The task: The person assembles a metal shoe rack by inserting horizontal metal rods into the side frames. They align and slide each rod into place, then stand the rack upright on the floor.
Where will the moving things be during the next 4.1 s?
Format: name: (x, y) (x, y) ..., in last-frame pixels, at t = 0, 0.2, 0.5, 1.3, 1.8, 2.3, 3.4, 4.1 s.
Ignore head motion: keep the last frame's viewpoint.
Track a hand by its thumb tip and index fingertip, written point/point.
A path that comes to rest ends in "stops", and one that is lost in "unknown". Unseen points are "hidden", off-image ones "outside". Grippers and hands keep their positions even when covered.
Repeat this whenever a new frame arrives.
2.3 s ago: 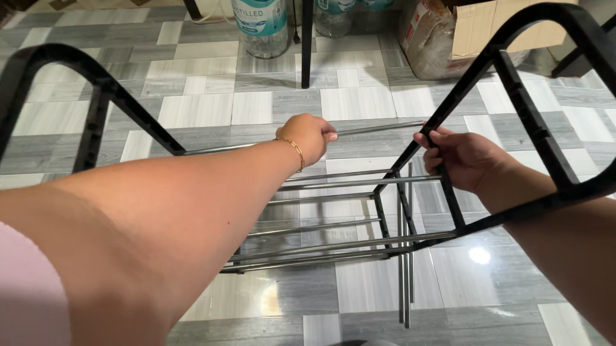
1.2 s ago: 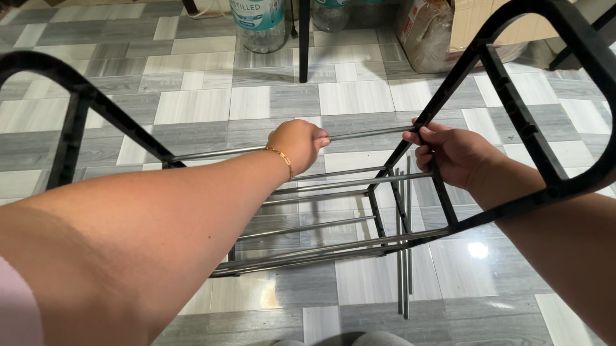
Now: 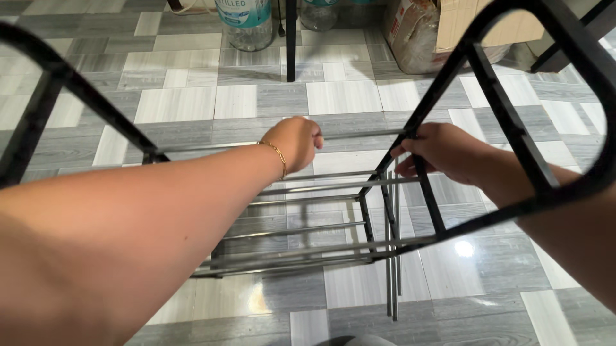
black-framed metal shoe rack: (298, 211) (302, 208) (300, 205) (309, 193) (309, 199) (309, 199) (306, 208) (306, 211)
silver metal rod: (283, 141) (286, 141) (297, 144) (304, 119) (301, 123) (301, 122) (302, 148) (302, 148)
silver metal rod: (306, 188) (306, 188) (306, 188) (306, 188) (306, 188) (306, 188) (297, 197) (295, 198)
left hand: (301, 146)/(315, 150) (323, 141)/(314, 144) (169, 34)/(158, 45) (144, 82)/(181, 96) (157, 84)/(158, 109) (154, 88)/(161, 107) (177, 187)/(188, 195) (175, 190)/(184, 202)
right hand: (405, 143)/(395, 152) (406, 143)/(395, 149) (424, 137)/(411, 135) (424, 76)/(409, 98) (417, 79)/(421, 101) (418, 78)/(410, 99) (430, 173)/(425, 186) (430, 180)/(427, 191)

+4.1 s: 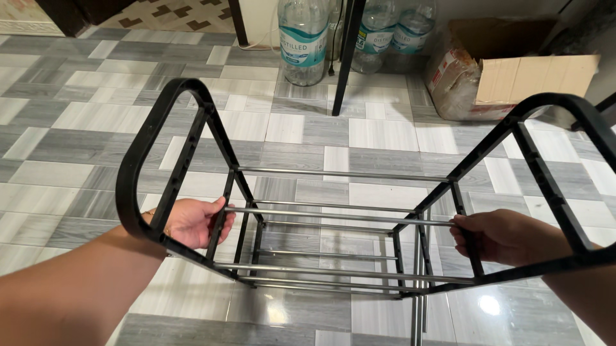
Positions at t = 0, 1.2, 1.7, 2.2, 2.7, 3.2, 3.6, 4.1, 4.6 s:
left hand: (224, 199)/(230, 210) (236, 211)/(230, 212) (246, 205)/(237, 213) (241, 202)/(231, 211) (239, 200)/(231, 215) (226, 199)/(230, 215) (234, 205)/(225, 214) (232, 200)/(226, 213) (221, 188)/(231, 215)

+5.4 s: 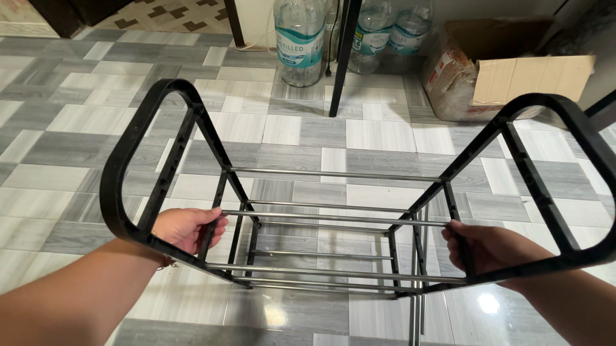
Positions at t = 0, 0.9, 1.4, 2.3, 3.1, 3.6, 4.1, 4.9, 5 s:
black-framed metal shoe rack: (331, 235) (339, 225) (341, 223) (357, 214) stops
silver metal rod: (333, 218) (342, 211) (345, 208) (368, 202) stops
left hand: (218, 209)/(224, 219) (228, 192)/(233, 199) (230, 181)/(235, 191) (234, 255)/(238, 260) (286, 272)/(288, 279) (310, 258)/(310, 266) (320, 251)/(322, 256) (332, 287)/(333, 289) (333, 287)/(334, 289)
right hand: (454, 223)/(448, 233) (458, 212)/(457, 219) (456, 202)/(454, 210) (473, 294)/(471, 298) (451, 276)/(450, 280) (451, 282)/(452, 285) (449, 313)/(450, 318) (434, 332)/(440, 333) (430, 330)/(436, 334)

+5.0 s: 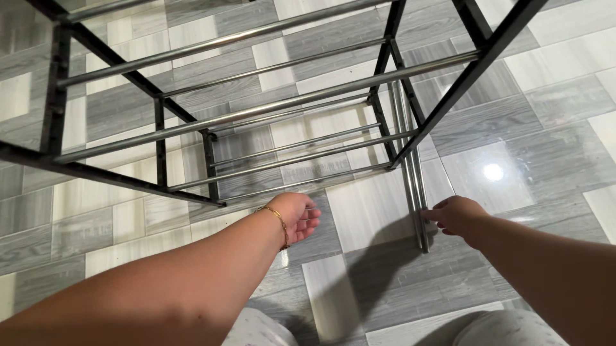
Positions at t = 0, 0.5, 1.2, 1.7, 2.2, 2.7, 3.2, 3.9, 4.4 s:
pair of silver metal rods: (413, 163) (412, 163) (412, 166) (414, 169) (416, 168) (429, 166) (493, 136) (542, 57) outside
silver metal rod: (405, 165) (405, 165) (407, 168) (408, 171) (411, 171) (426, 167) (490, 145) (531, 65) outside
left hand: (314, 204)/(316, 206) (320, 208)/(323, 211) (315, 217)/(318, 222) (315, 216)/(321, 217) (311, 215)/(319, 216) (339, 200)/(342, 205) (413, 171)/(408, 175) (446, 133)/(438, 147) (471, 125)/(463, 134)
right hand: (424, 214)/(432, 216) (413, 216)/(436, 232) (410, 214)/(432, 227) (412, 216)/(421, 230) (421, 219)/(426, 232) (409, 209)/(413, 212) (432, 185)/(434, 192) (428, 169)/(424, 174) (417, 186)/(414, 187)

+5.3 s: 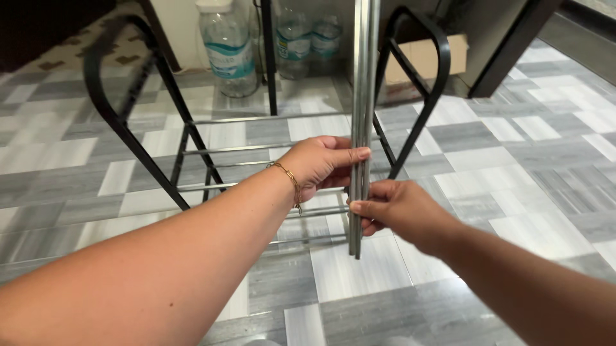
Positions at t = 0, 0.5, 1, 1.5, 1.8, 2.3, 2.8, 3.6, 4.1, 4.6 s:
pair of silver metal rods: (365, 120) (324, 101) (291, 142) (285, 143) (287, 143) (290, 143) (291, 145) (287, 153) stops
silver metal rod: (357, 120) (317, 118) (297, 163) (294, 175) (285, 173) (294, 176) (296, 174) (277, 163) (272, 135) (256, 125)
left hand: (365, 152)/(361, 150) (334, 128)/(331, 133) (311, 171)/(308, 174) (302, 179)/(303, 181) (294, 180)/(293, 183) (293, 183)/(292, 184) (301, 177)/(299, 184) (284, 167)/(284, 172) (283, 139)/(285, 146) (218, 107)/(223, 116)
right hand: (352, 205)/(350, 208) (341, 173)/(341, 180) (311, 203)/(316, 210) (305, 213)/(312, 221) (305, 215)/(307, 224) (310, 215)/(314, 230) (321, 202)/(321, 217) (332, 176)/(356, 193) (293, 153)/(292, 143) (317, 158)/(313, 151)

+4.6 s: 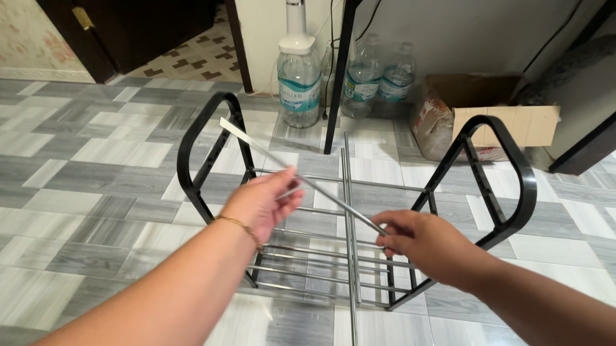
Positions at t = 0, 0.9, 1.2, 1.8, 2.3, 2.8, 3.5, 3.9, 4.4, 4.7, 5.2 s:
silver metal rod: (322, 192) (342, 232) (342, 234) (343, 230) (347, 229) (352, 228) (350, 232) (347, 235) (354, 232) (358, 228) (354, 226)
left hand: (291, 171)/(293, 176) (261, 222)/(266, 225) (215, 226)/(205, 232) (206, 206)/(202, 196) (205, 205)/(203, 199) (207, 206)/(205, 199) (206, 208)/(206, 200) (207, 208)/(206, 202) (204, 213)/(205, 206) (207, 211)/(206, 206) (209, 212)/(208, 209)
right hand: (378, 240)/(373, 226) (338, 237)/(335, 230) (337, 239)/(335, 233) (333, 235)/(331, 226) (336, 234)/(333, 222) (338, 234)/(336, 219) (340, 236)/(337, 226) (335, 240)/(333, 231) (337, 233)/(333, 224) (335, 225)/(336, 223) (332, 221)/(332, 228)

